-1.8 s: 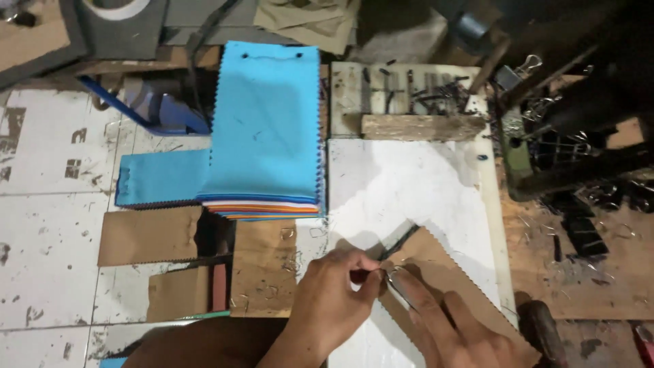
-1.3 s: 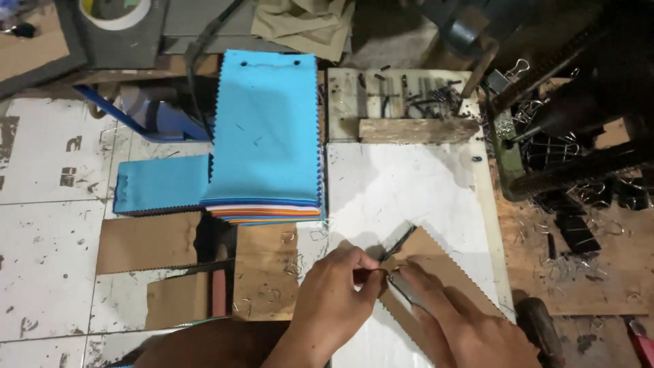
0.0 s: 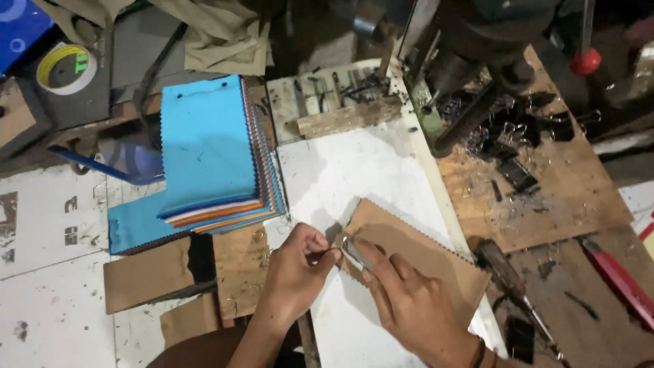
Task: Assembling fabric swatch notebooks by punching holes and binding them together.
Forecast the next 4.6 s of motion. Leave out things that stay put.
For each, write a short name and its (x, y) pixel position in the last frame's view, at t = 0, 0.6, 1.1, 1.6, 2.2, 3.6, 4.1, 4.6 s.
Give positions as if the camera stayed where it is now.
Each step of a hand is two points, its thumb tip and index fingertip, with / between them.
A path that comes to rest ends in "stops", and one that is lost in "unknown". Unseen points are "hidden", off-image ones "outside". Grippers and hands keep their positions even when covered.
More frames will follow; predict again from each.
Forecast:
grey stapler: (366, 263) (383, 275) (372, 279) (367, 270) (433, 258) (527, 213) stops
brown-topped fabric swatch stack: (414, 261) (406, 267) (406, 272) (409, 264) (409, 276) (403, 245) (412, 254) (409, 257)
left hand: (337, 251)/(325, 250) (331, 257)/(344, 241) (336, 256)/(340, 251) (336, 257)/(340, 250) (335, 258)/(342, 256) (342, 260)/(355, 237) (347, 257)/(355, 230) (375, 295)/(345, 250)
right hand: (370, 278)/(359, 242) (375, 274)/(362, 244) (361, 269)/(349, 241) (365, 277)/(354, 236) (458, 237)/(439, 210) unknown

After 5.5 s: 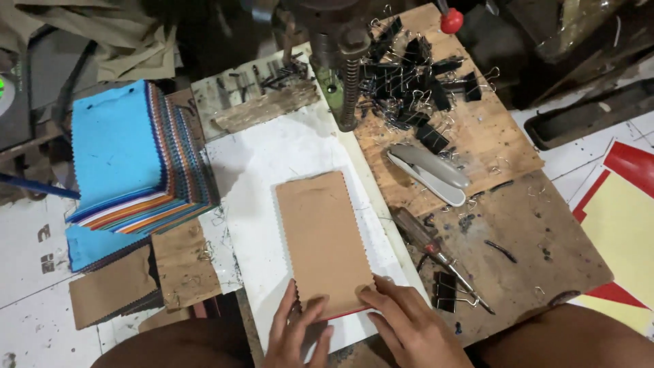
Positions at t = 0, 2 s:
left hand: (332, 328)/(321, 300) (331, 327)/(338, 320)
right hand: (373, 320)/(361, 289) (399, 301)/(378, 293)

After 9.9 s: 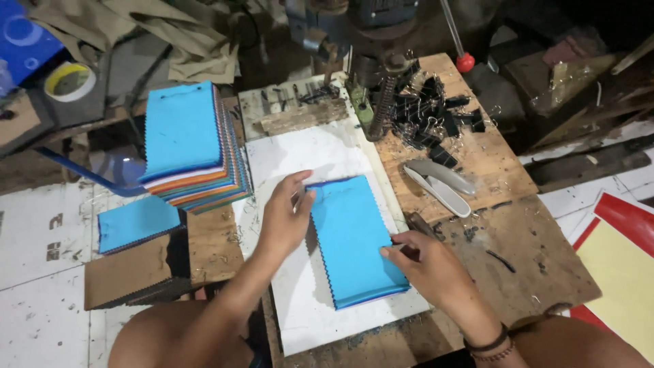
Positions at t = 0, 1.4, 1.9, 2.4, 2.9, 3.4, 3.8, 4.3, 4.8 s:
grey stapler: (439, 185) (439, 185) (439, 185) (439, 185) (439, 185) (439, 185) (425, 177) (388, 253) (349, 258)
blue-topped fabric swatch stack: (356, 241) (352, 241) (352, 239) (355, 241) (357, 249) (362, 255) (356, 251) (351, 258) (342, 247)
left hand: (311, 189)/(304, 171) (324, 230)/(300, 203) (343, 316)/(338, 292) (345, 316)/(346, 299) (351, 323)/(350, 301) (349, 314)/(343, 293) (303, 206)/(310, 192) (305, 238)/(300, 238) (303, 237)/(298, 234)
right hand: (384, 249)/(392, 238) (368, 207)/(372, 188) (403, 284)/(391, 273) (398, 309)/(391, 280) (403, 311)/(394, 285) (442, 277)/(430, 244) (416, 174)/(421, 155) (379, 263)/(367, 212) (346, 263)/(324, 226)

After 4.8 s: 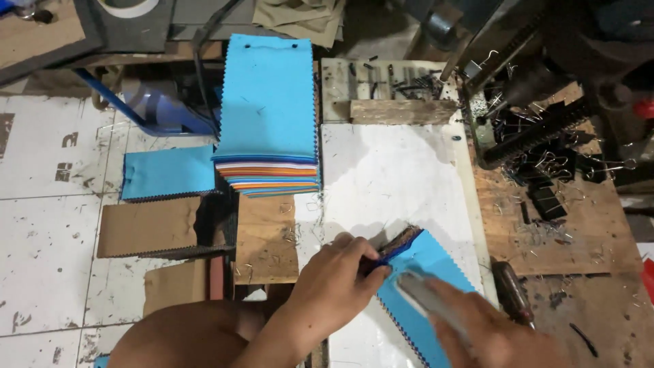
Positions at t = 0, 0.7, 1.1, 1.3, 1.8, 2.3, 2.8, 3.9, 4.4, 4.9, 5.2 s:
grey stapler: (431, 305) (570, 298) (592, 297) (610, 319) stops
blue-topped fabric swatch stack: (434, 296) (466, 298) (467, 275) (462, 271) (461, 273) (474, 283) (462, 275) (462, 272) (471, 282) (460, 273) (460, 274)
left hand: (386, 269)/(375, 259) (396, 262)/(429, 245) (407, 286)/(411, 249) (418, 353)/(419, 330) (429, 359)/(400, 299) outside/(413, 301) outside/(400, 304) outside/(440, 343) outside/(442, 344) (411, 363)/(403, 332) (416, 358)/(408, 332)
right hand: (440, 319)/(418, 266) (590, 301)/(590, 267) (599, 316)/(609, 284) (511, 359)/(507, 322) (498, 364)/(507, 316) outside/(521, 296) (476, 365)/(474, 336) (477, 349)/(468, 326) (491, 274)/(488, 238) (457, 353)/(459, 330) (460, 343)/(460, 318)

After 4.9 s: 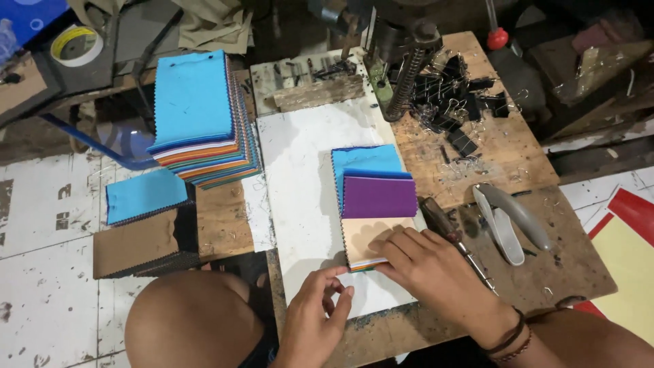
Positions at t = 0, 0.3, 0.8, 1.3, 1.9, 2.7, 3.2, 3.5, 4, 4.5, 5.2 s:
black binder clip: (464, 276) (464, 276) (464, 276) (464, 276) (464, 276) (382, 300) (378, 300) (364, 293) (365, 285) (390, 270) (391, 258)
left hand: (349, 290)/(344, 270) (350, 283)/(346, 268) (357, 279)/(359, 273) (345, 263)/(358, 261) (366, 257)/(365, 281) (379, 297)/(360, 266) (357, 251)/(359, 282) (364, 252)/(353, 279) (366, 250)/(347, 278) (367, 253)/(355, 278) (367, 254)/(360, 278)
right hand: (376, 268)/(374, 249) (381, 262)/(377, 241) (384, 257)/(372, 228) (383, 257)/(370, 227) (473, 283)/(495, 276) (400, 303)/(400, 294) (397, 306)/(389, 332) (385, 301)/(377, 329) (383, 294)/(376, 325) (408, 286)/(387, 309) (404, 275)/(376, 282)

